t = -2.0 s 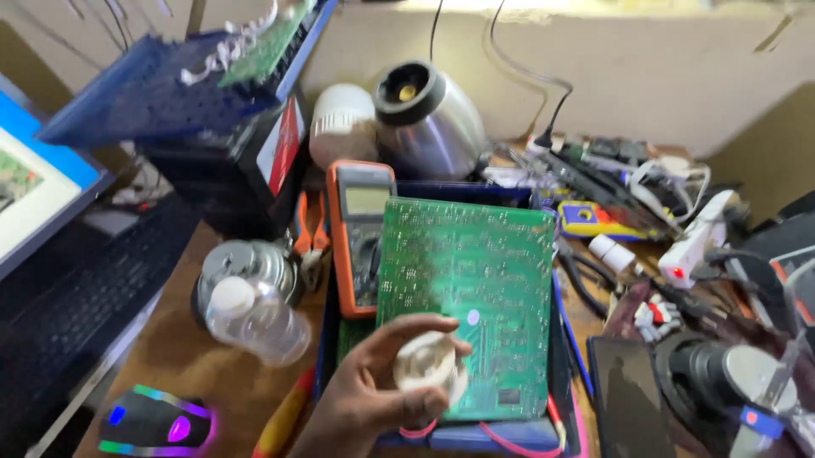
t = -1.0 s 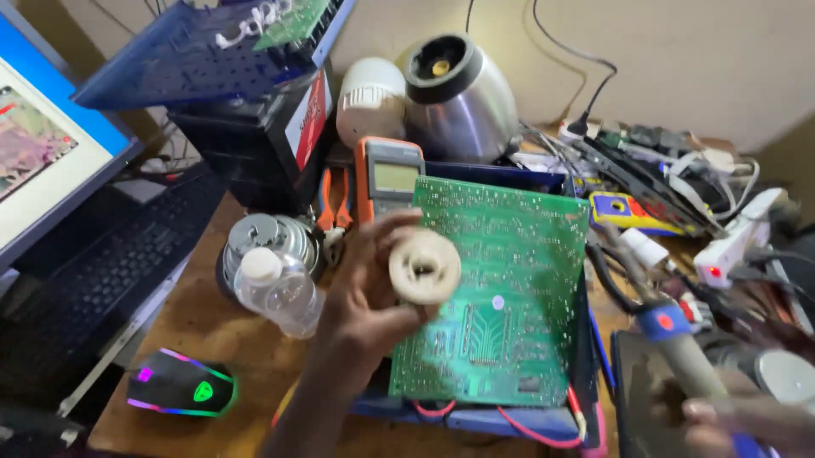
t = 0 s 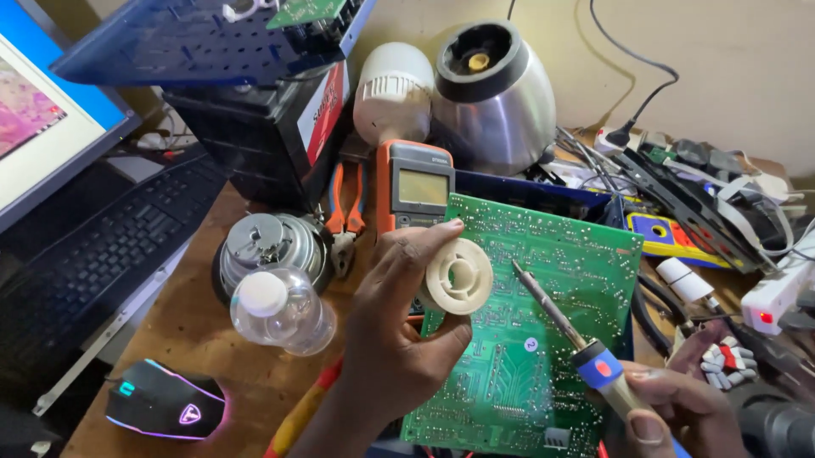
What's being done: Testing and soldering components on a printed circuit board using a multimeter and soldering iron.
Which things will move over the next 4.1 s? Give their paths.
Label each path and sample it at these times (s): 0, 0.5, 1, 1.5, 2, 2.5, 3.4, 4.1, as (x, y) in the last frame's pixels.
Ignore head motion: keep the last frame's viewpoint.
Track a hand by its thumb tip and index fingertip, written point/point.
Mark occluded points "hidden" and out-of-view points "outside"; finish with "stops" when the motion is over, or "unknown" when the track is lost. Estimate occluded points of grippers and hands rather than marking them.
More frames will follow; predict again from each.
white solder wire spool: (456, 277) (471, 278) (479, 274) (485, 277) (489, 276) (440, 254) (428, 261) (429, 260)
left hand: (463, 314)/(460, 230) (474, 308)/(469, 232) (494, 304)/(476, 231) (501, 303)/(483, 231) (502, 303)/(488, 231) (467, 283)/(429, 216) (441, 298)/(425, 221) (444, 296)/(427, 225)
right hand: (644, 406)/(642, 385) (645, 402)/(640, 385) (637, 406)/(633, 375) (617, 406)/(621, 384) (614, 410)/(622, 385) (612, 414)/(623, 384) (627, 412)/(638, 395) (607, 427)/(625, 403)

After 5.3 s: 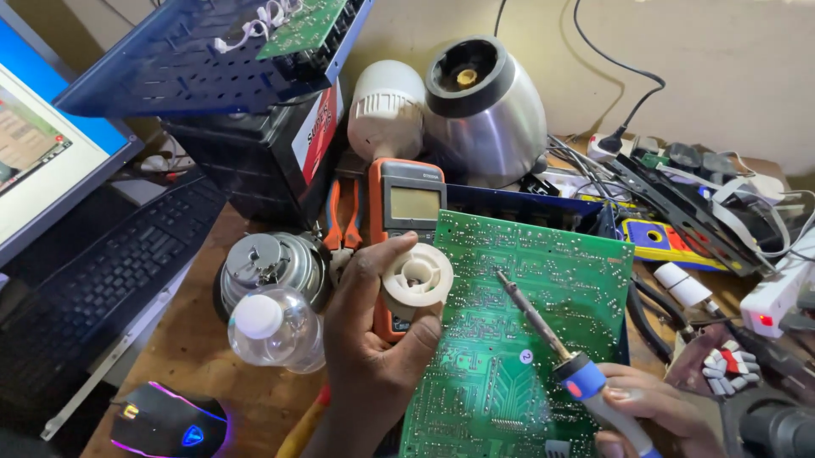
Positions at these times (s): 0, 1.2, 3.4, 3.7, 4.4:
blue and grey soldering iron: (581, 378) (565, 374) (576, 369) (588, 358) (574, 367)
right hand: (600, 431)/(604, 397) (585, 422)/(597, 392) (600, 399)/(589, 370) (622, 377)/(594, 361) (609, 369)/(582, 348)

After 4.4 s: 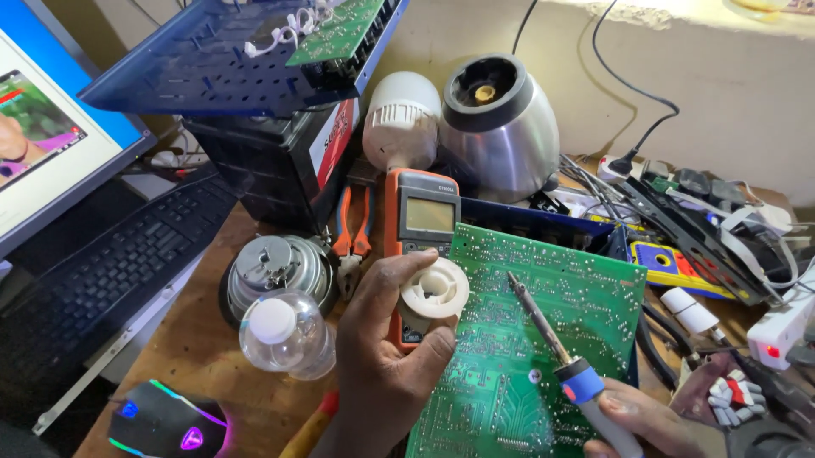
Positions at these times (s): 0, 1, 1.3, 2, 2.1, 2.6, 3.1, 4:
right hand: (616, 387)/(588, 364) (583, 436)/(603, 402) (593, 442)/(610, 395) (574, 442)/(598, 398) (575, 439)/(602, 398) (592, 435)/(617, 403) (587, 443)/(607, 399) (577, 448)/(599, 408)

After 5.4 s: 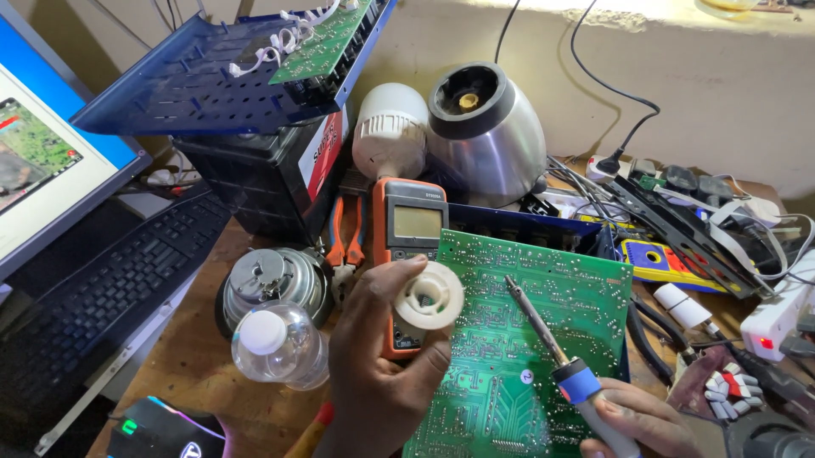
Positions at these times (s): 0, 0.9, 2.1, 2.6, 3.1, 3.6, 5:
white solder wire spool: (428, 298) (415, 389) outside (691, 381) (668, 366) stops
blue and grey soldering iron: (576, 383) (688, 423) outside stops
large green circuit board: (522, 361) (522, 361) (522, 361) (522, 361) (515, 369) (516, 362) outside
red and black multimeter test leads: hidden hidden outside outside outside hidden (532, 376)
left hand: (446, 328)/(426, 268) (440, 419)/(419, 347) outside/(509, 451) (463, 444)/(465, 394) (422, 412)/(411, 351) (428, 401)/(412, 338) (475, 452)/(524, 448)
right hand: (586, 440)/(608, 403) outside/(678, 424) outside (690, 415)/(692, 364) (693, 397)/(701, 349) (585, 374)/(629, 323) unknown

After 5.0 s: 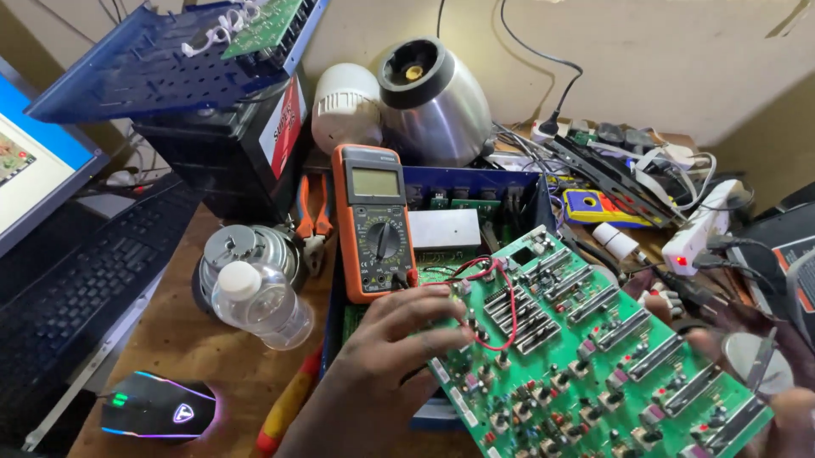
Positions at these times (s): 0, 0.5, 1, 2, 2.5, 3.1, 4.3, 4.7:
large green circuit board: (592, 369) (602, 383) (607, 390) (560, 291) (539, 300) stops
red and black multimeter test leads: (490, 312) (484, 335) (406, 298) (383, 359) (379, 355) (408, 344) (438, 323) (445, 321)
left hand: (435, 358)/(470, 341) (459, 383)/(481, 360) (412, 292)/(414, 278) (367, 418)/(381, 395) (357, 413)/(385, 388) (392, 382)/(400, 324) (406, 367)/(417, 342) (422, 377)/(422, 382)

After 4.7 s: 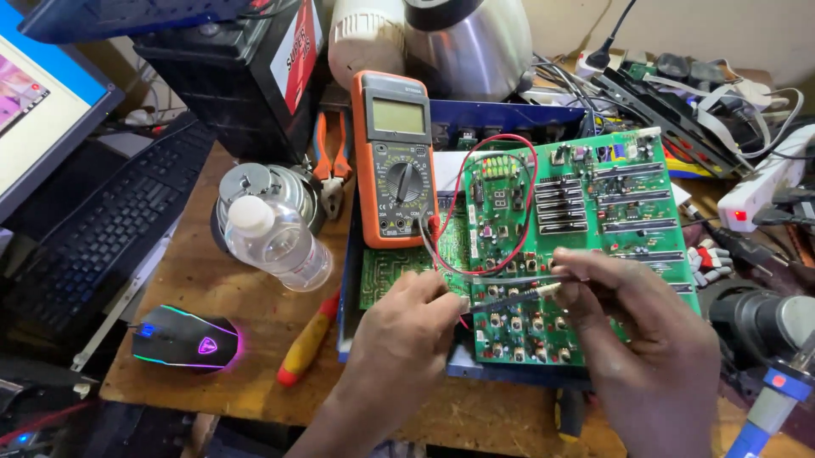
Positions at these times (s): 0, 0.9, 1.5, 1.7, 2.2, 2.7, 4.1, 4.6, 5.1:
large green circuit board: (579, 248) (579, 248) (579, 248) (579, 248) (574, 275) (573, 292) (525, 314) (523, 307) (520, 303)
red and black multimeter test leads: (471, 267) (476, 267) (433, 249) (423, 243) (458, 251) (412, 256) (394, 217) stops
left hand: (448, 320)/(449, 325) (459, 326)/(465, 310) (447, 304)/(454, 303) (435, 277)/(457, 277) (468, 285)/(461, 294) (407, 271)/(408, 283) (429, 248)/(426, 204) stops
right hand: (564, 285)/(561, 259) (490, 312)/(483, 288) (601, 289)/(597, 254) (689, 265)/(730, 217) (674, 292)/(673, 258) (673, 328)/(665, 290) (553, 206)/(550, 187) (577, 198)/(560, 182) (588, 187)/(560, 187)

